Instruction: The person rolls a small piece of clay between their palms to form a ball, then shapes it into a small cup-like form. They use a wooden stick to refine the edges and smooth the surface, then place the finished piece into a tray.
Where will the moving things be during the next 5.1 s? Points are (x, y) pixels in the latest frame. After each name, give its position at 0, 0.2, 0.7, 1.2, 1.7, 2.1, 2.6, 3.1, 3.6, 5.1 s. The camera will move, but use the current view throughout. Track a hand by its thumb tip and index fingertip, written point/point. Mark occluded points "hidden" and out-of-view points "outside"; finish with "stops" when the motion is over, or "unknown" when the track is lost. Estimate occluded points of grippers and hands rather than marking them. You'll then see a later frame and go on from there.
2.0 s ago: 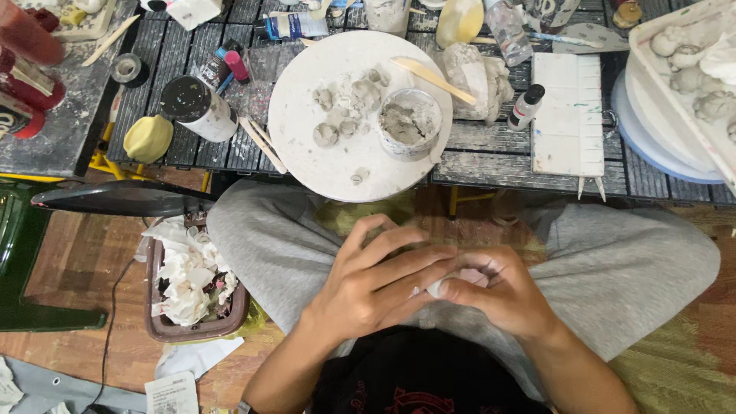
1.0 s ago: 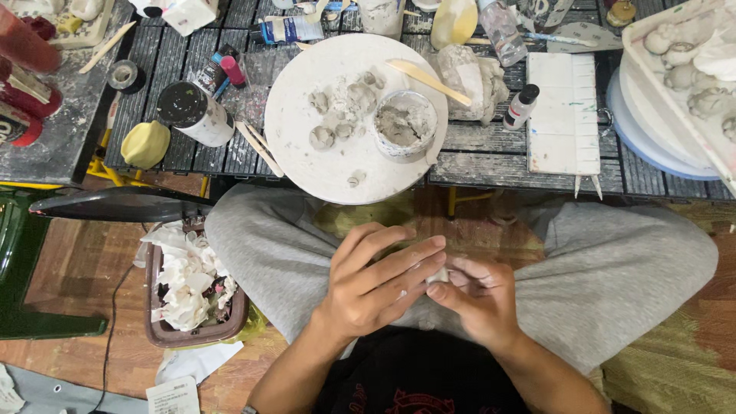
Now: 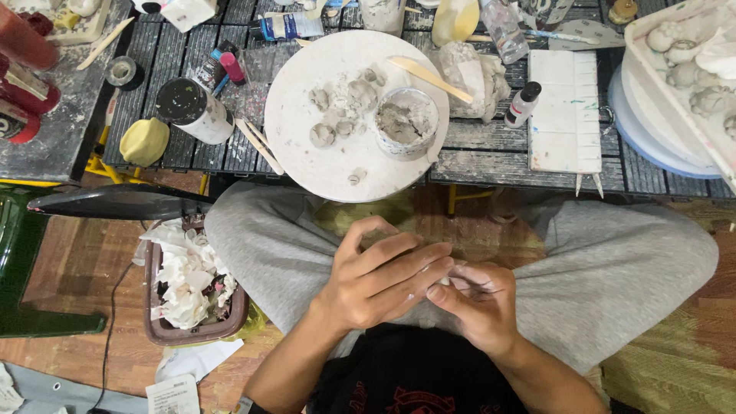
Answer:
small grey clay cube: (443, 281) (440, 279) (432, 273) (425, 283) (429, 274) (436, 260) (438, 293) (439, 293) (440, 285) (434, 279)
left hand: (428, 281)/(443, 257) (429, 276)/(440, 258) (437, 304)/(441, 262) (423, 293)/(438, 266) (426, 281)/(443, 267) (444, 287)/(433, 244) (439, 305)/(445, 276) (427, 313)/(439, 279) (433, 296)/(443, 268) (435, 302)/(434, 264)
right hand: (434, 290)/(428, 270) (433, 288)/(428, 275) (463, 273)/(406, 257) (426, 277)/(432, 264) (431, 271)/(437, 258) (434, 272)/(440, 241) (438, 288)/(441, 266) (432, 300)/(437, 277) (432, 298)/(436, 269) (435, 282)/(445, 266)

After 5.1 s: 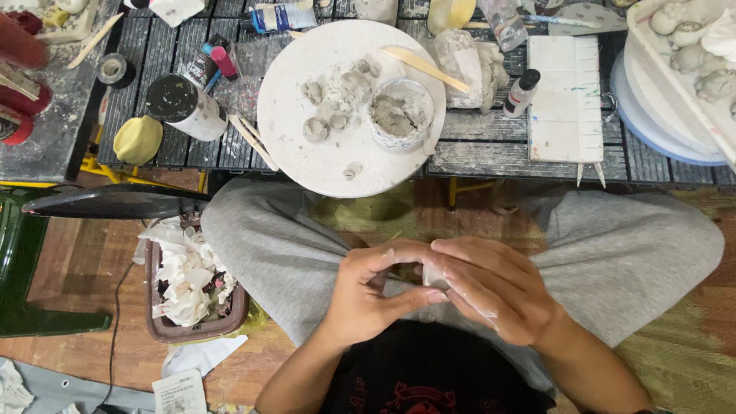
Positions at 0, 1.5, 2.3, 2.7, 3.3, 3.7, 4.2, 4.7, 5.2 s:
small grey clay cube: (436, 275) (445, 323) (442, 304) (437, 318) (435, 306) (434, 244) (430, 274) (438, 288) (428, 267)
left hand: (437, 298)/(436, 260) (445, 331)/(430, 311) (422, 299)/(433, 267) (418, 318)/(441, 266) (421, 297)/(428, 253) (422, 252)/(444, 235) (410, 278)/(433, 271) (422, 294)/(449, 271) (433, 279)/(422, 243)
right hand: (437, 278)/(447, 262) (457, 339)/(456, 317) (429, 323)/(445, 280) (427, 326)/(435, 297) (427, 309)/(432, 283) (431, 258)/(431, 230) (425, 281)/(425, 253) (431, 295)/(435, 266) (444, 302)/(446, 255)

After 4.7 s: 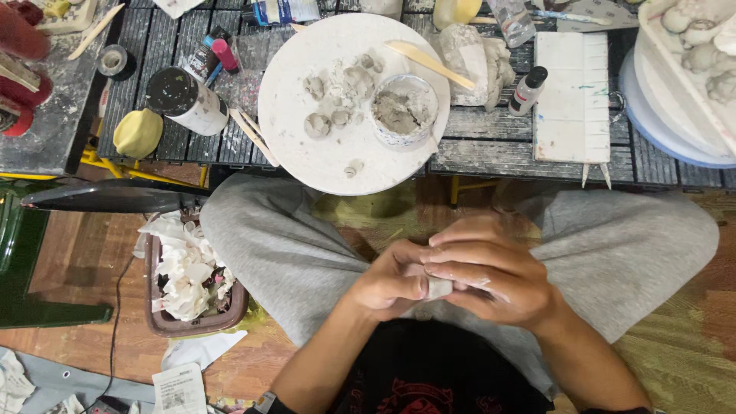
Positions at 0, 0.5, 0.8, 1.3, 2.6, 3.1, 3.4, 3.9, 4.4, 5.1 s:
small grey clay cube: (438, 286) (429, 266) (431, 279) (435, 278) (436, 285) (442, 291) (442, 288) (445, 290) (446, 276) (444, 269)
left hand: (422, 292)/(449, 269) (434, 277)/(423, 242) (434, 288)/(428, 258) (440, 297)/(441, 253) (435, 310)/(431, 270) (438, 316)/(433, 276) (444, 313)/(437, 274) (446, 314)/(443, 273) (415, 290)/(437, 265) (434, 288)/(437, 257)
right hand: (431, 294)/(436, 265) (444, 301)/(447, 254) (455, 299)/(455, 253) (447, 292)/(458, 266) (446, 306)/(452, 279) (452, 306)/(458, 285) (452, 302)/(458, 279) (460, 302)/(465, 285) (461, 282)/(462, 276) (451, 290)/(458, 249)

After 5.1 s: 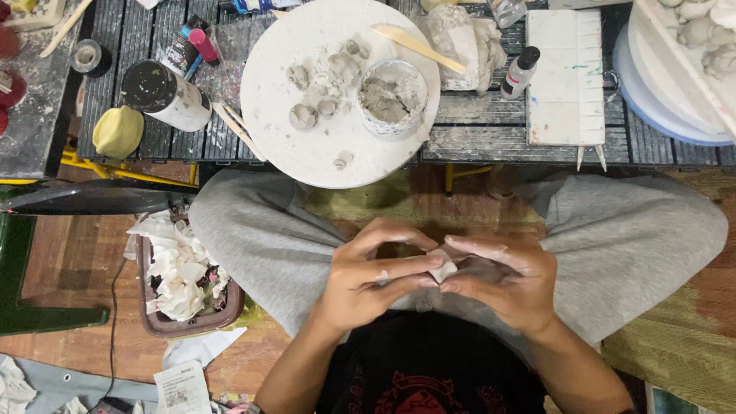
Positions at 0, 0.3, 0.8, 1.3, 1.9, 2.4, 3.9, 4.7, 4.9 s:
small grey clay cube: (442, 266) (436, 270) (437, 282) (432, 276) (436, 282) (440, 264) (435, 297) (438, 310) (440, 306)
left hand: (431, 286)/(433, 255) (422, 283)/(426, 256) (420, 291)/(422, 278) (419, 280)/(426, 261) (423, 284)/(423, 275) (430, 290)/(433, 245) (424, 321)/(426, 285) (420, 312)/(425, 295) (420, 310)/(431, 285)
right hand: (449, 286)/(455, 244) (444, 285)/(448, 256) (443, 300)/(449, 273) (437, 291)/(435, 273) (439, 292)/(443, 272) (452, 277)/(455, 255) (448, 324)/(442, 301) (448, 329)/(444, 315) (448, 319)/(452, 306)

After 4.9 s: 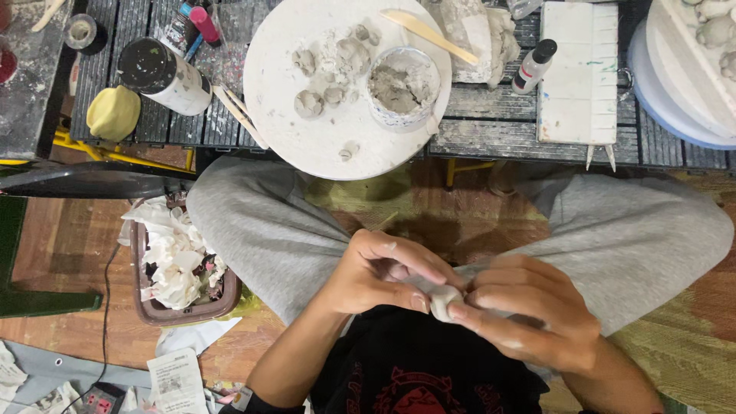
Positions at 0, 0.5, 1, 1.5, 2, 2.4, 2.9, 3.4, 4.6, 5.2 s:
small grey clay cube: (446, 304) (451, 284) (435, 265) (437, 261) (447, 259) (445, 261) (408, 227) (409, 230) (417, 243) (422, 248)
wooden modelling knife: (430, 36) (430, 36) (430, 36) (430, 36) (430, 36) (430, 36) (430, 36) (459, 16) (519, 239) (528, 238)
left hand: (425, 307)/(437, 282) (442, 303)/(442, 271) (438, 282)/(430, 244) (438, 279)/(430, 239) (443, 282)/(439, 256) (439, 282)/(442, 268) (409, 239)/(399, 217) (415, 257)/(407, 218) (399, 245)/(416, 218) (405, 252)/(423, 225)
right hand: (453, 317)/(459, 304) (459, 296)/(469, 280) (467, 273)/(453, 251) (461, 272)/(457, 246) (462, 269)/(457, 242) (460, 270)/(452, 247) (454, 57)/(464, 27) (494, 30)/(480, 16) (572, 237)/(557, 231) (574, 234)/(557, 232)

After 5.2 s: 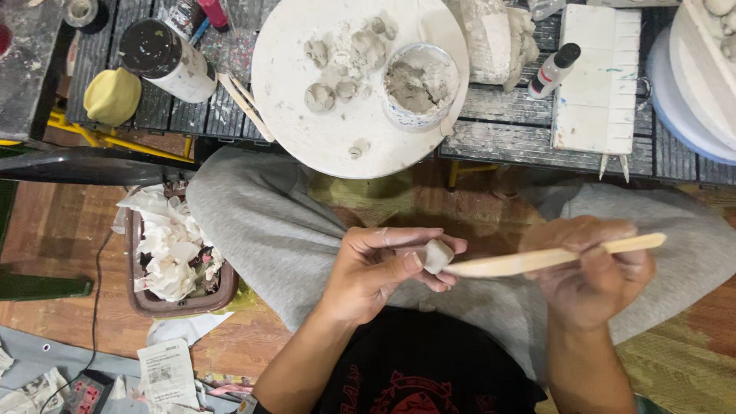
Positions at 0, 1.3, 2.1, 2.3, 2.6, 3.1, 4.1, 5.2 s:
small grey clay cube: (436, 255) (439, 267) (444, 263) (433, 260) (434, 265) (435, 272) (442, 296) (445, 294)
wooden modelling knife: (554, 256) (561, 261) (571, 272) (589, 268) (565, 277) (565, 269) (565, 293) (583, 294)
left hand: (417, 258)/(437, 232) (429, 284)/(437, 246) (447, 292)/(446, 235) (448, 284)/(432, 241) (450, 287)/(429, 244) (441, 285)/(438, 254) (439, 320)/(450, 278) (443, 310)/(443, 266)
right hand: (593, 250)/(576, 247) (599, 259)/(589, 250) (611, 262)/(605, 252) (614, 270)/(606, 265) (593, 281)/(588, 271) (601, 272)/(596, 264) (608, 282)/(592, 279) (617, 290)/(602, 287)

